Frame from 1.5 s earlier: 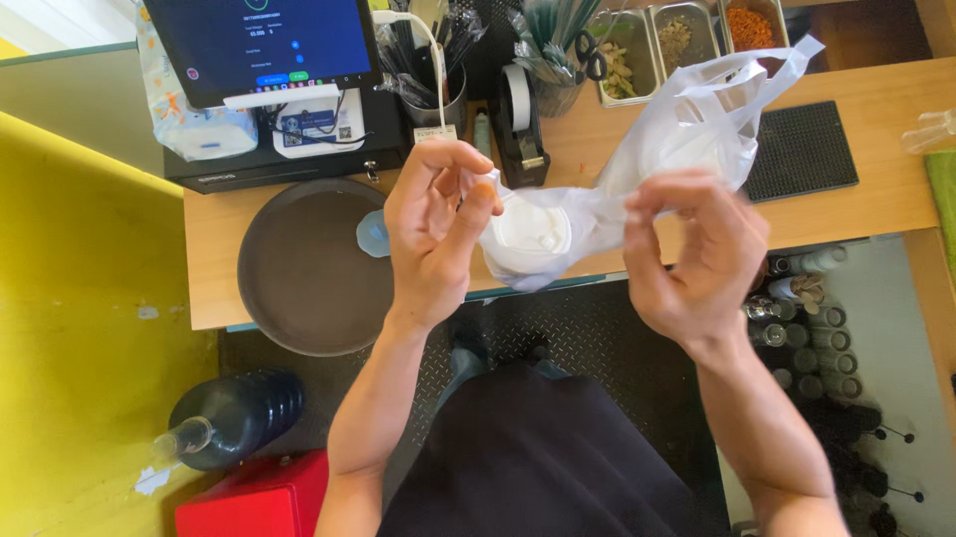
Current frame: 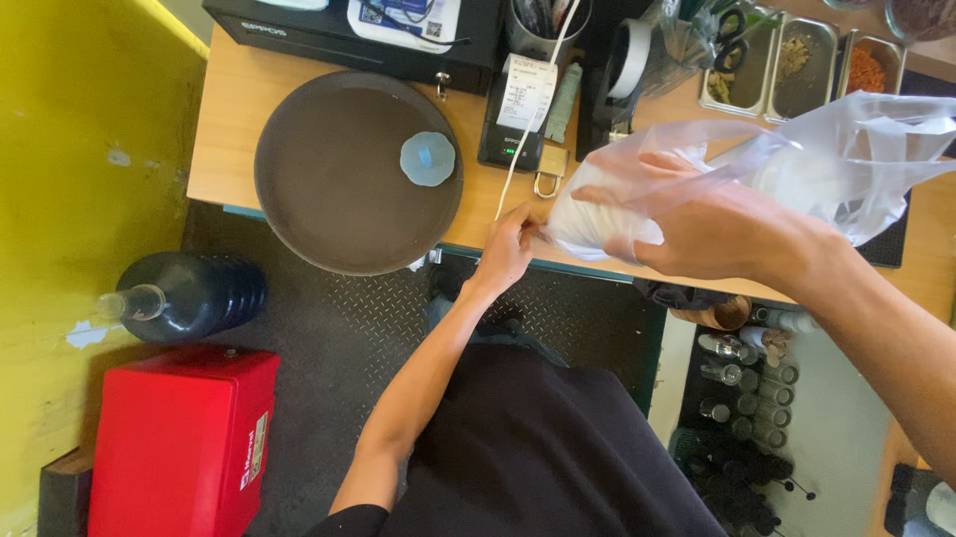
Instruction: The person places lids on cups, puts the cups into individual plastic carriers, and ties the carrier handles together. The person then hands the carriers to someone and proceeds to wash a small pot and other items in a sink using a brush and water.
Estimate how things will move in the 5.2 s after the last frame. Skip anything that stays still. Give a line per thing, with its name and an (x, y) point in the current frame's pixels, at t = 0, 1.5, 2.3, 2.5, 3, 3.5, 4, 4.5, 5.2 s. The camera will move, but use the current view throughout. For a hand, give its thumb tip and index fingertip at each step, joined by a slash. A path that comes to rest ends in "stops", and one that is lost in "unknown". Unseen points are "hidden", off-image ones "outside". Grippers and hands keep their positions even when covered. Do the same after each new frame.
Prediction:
lidded white cup in plastic carrier bag: (605, 216) (648, 216) (617, 212) (617, 212) (617, 212) (638, 214) (642, 210) (623, 207) (628, 195)
wrapped dark green straw: hidden hidden outside outside outside outside (659, 147) hidden hidden
left hand: (531, 230)/(540, 220) (669, 141)/(662, 120) (667, 10)/outside outside outside (686, 138)/(688, 77) (660, 59)/(678, 29) (691, 79)/(710, 23) (616, 103)/(637, 65)
right hand: (615, 248)/(575, 182) (816, 232)/(808, 222) outside outside outside outside (654, 164)/(647, 129) (612, 154)/(591, 137) (770, 199)/(775, 161)

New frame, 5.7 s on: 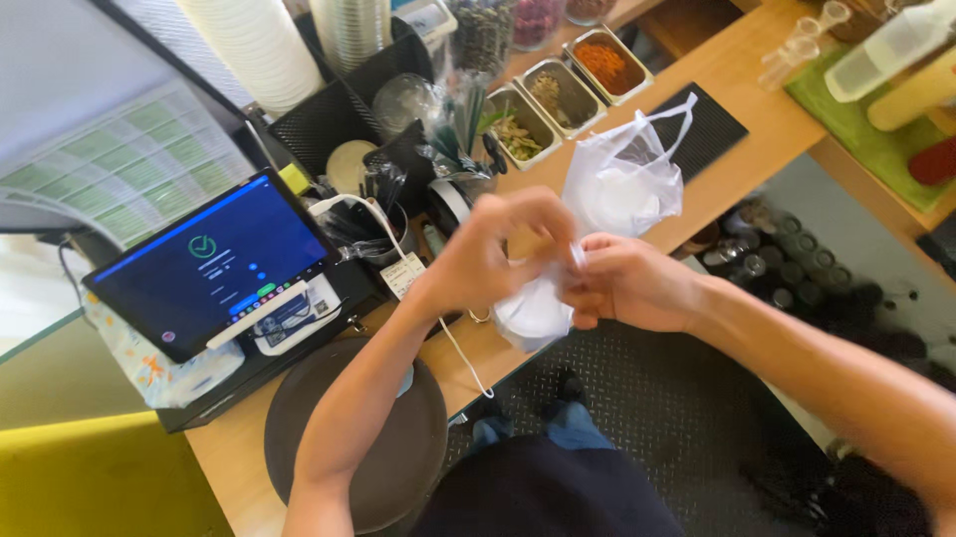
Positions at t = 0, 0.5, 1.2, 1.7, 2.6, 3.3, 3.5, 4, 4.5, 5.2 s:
lidded white cup in plastic carrier bag: (533, 310) (526, 311) (518, 305) (519, 289) stops
lidded white cup in plastic carrier bag: (623, 186) (623, 186) (623, 186) (623, 186) (670, 175) (726, 131) (741, 128) (720, 152) (712, 159) (722, 158)
left hand: (561, 255)/(567, 241) (540, 280)/(529, 267) (530, 297)/(536, 248) (432, 252)/(434, 258) (698, 184)/(654, 159) (702, 124)/(692, 147) (753, 168)/(742, 170) (707, 133)/(690, 103) (698, 145)/(682, 138) (700, 125)/(718, 72)
right hand: (579, 255)/(568, 257) (563, 251)/(564, 276) (544, 247)/(538, 269) (594, 293)/(593, 296) (660, 203)/(651, 173) (734, 118)/(745, 110) (687, 110)/(686, 135) (696, 122)/(708, 155) (696, 114)/(721, 140) (706, 127)/(698, 150)

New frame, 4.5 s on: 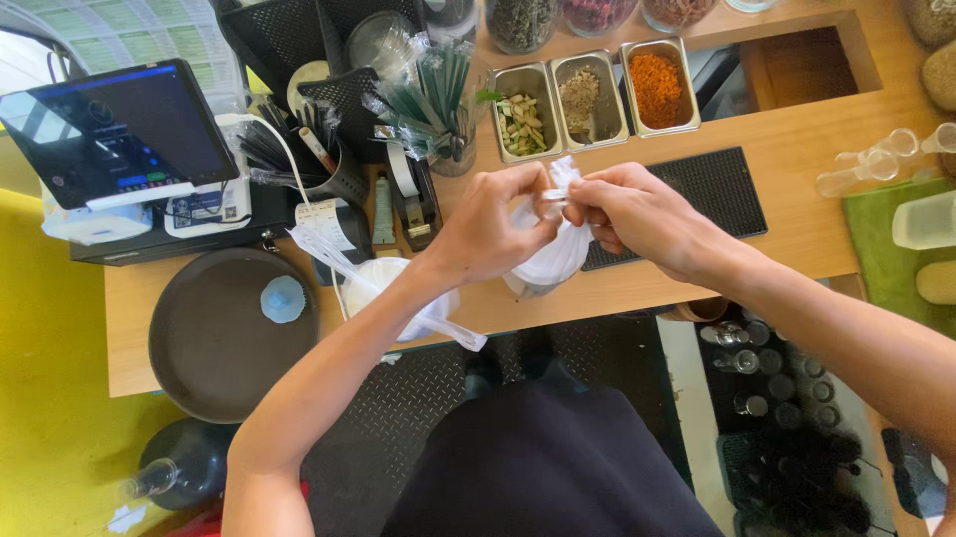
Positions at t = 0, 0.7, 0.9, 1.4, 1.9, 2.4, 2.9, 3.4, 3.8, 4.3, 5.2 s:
lidded white cup in plastic carrier bag: (391, 295) (391, 295) (391, 295) (391, 295) (391, 295) (391, 295) (391, 295) (402, 296) (395, 294) (395, 301) (327, 316)
lidded white cup in plastic carrier bag: (548, 251) (551, 255) (547, 258) (526, 246) (537, 245) (533, 254) (535, 257) (529, 259) (527, 258) (520, 259) (549, 212)
left hand: (559, 224)/(545, 210) (560, 205)/(580, 154) (578, 240)/(589, 220) (471, 250)/(468, 254) (482, 255)/(483, 258) (535, 196)/(544, 183) (538, 189)/(535, 158) (344, 243)/(342, 244) (448, 357)/(431, 324) (376, 304)/(341, 272) (303, 263)/(296, 205)
right hand: (575, 187)/(587, 228) (581, 206)/(567, 228) (577, 204)/(566, 215) (618, 226)/(613, 239) (618, 229)/(634, 226) (551, 229)/(541, 150) (554, 202)/(544, 180) (561, 205)/(546, 203) (554, 210)/(543, 210) (548, 217)/(541, 212) (622, 56)/(605, 35)

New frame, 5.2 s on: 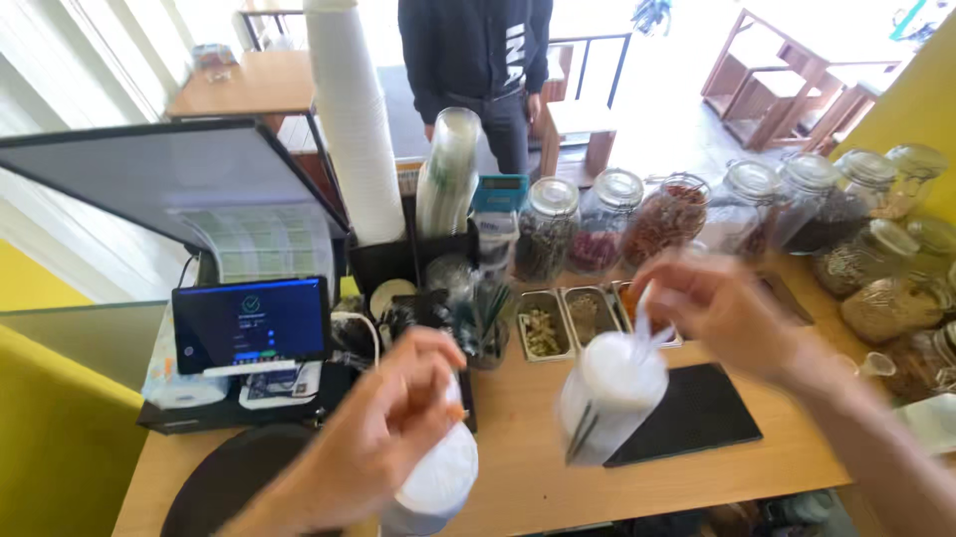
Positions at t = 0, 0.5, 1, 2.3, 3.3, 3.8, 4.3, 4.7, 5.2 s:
lidded white cup in plastic carrier bag: (433, 474) (547, 216) (601, 91) hidden hidden hidden hidden hidden hidden
lidded white cup in plastic carrier bag: (612, 395) (781, 111) (678, 68) hidden hidden hidden hidden hidden hidden
right hand: (652, 297)/(639, 286) (848, 32)/(819, 35) outside (649, 56)/(646, 65) outside outside outside unknown

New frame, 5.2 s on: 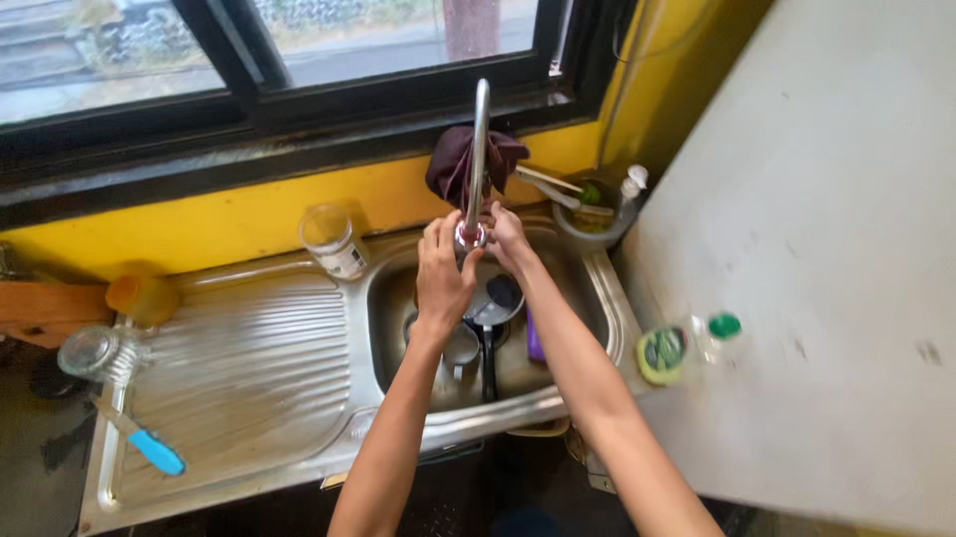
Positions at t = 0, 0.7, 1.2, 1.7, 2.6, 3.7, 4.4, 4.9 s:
small metal pot with black handle: (494, 298) (494, 298) (494, 298) (494, 298) (490, 266) (437, 279) (459, 269) (479, 242)
small dark blue round lid: (505, 291) (505, 291) (505, 291) (505, 291) (505, 291) (318, 293) (356, 314) (389, 279)
flexible chrome faucet: (478, 164) (481, 148) (496, 126) (417, 130) stops
left hand: (481, 251)/(461, 215) (473, 230)/(462, 208) (482, 217)/(472, 198) (480, 231)/(460, 203) (508, 300)/(503, 282) (311, 305)/(298, 291) (363, 324)/(351, 313) (490, 371)/(488, 367)
right hand: (494, 201)/(476, 206) (497, 190)/(492, 201) (480, 203)/(487, 205) (527, 196)/(534, 194) (530, 298)/(532, 319) (497, 298)/(501, 321) (503, 313)/(505, 320) (511, 317)/(517, 290)

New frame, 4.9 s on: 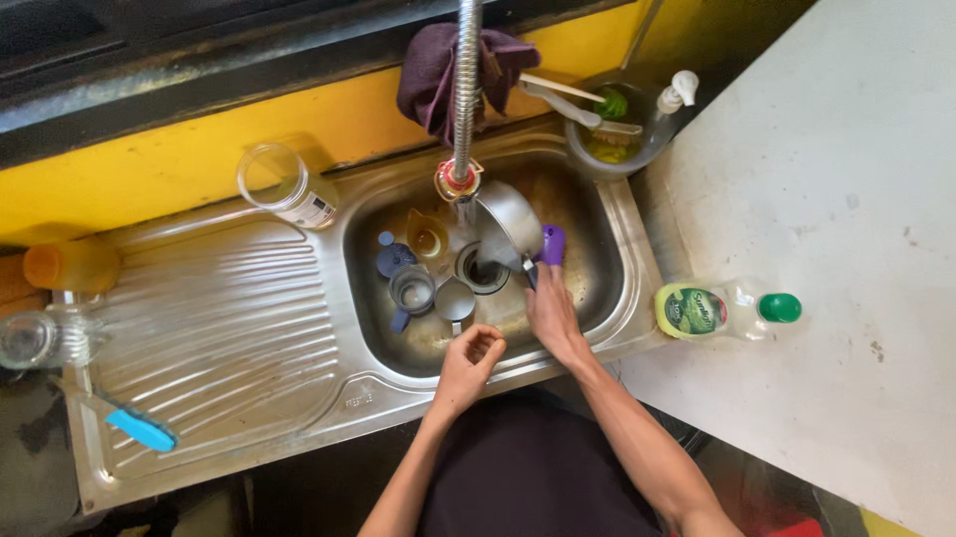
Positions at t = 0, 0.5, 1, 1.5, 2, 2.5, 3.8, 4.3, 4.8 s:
small metal pot with black handle: (508, 225) (518, 209) (494, 282) stops
grey-handled dish brush: (580, 115) (580, 115) (580, 115) (635, 99) (689, 159) (614, 305) (231, 363) (223, 338) (483, 463)
clear jar with white label: (287, 188) (287, 188) (287, 188) (287, 188) (287, 188) (325, 232) (275, 318) (266, 293) (288, 256)
left hand: (502, 345)/(501, 340) (478, 244)/(469, 236) (508, 335)/(505, 324) (534, 339)/(517, 304) (495, 376)/(500, 366) (363, 257)/(271, 219) (309, 337)/(264, 291) (307, 310)/(247, 265) (325, 268)/(260, 225)
right hand: (528, 291)/(537, 264) (525, 278)/(529, 269) (532, 296)/(537, 296) (616, 115)/(634, 89) (690, 152)/(697, 132) (659, 273)/(645, 262) (313, 334)/(318, 329) (349, 305)/(335, 303) (543, 406)/(527, 381)

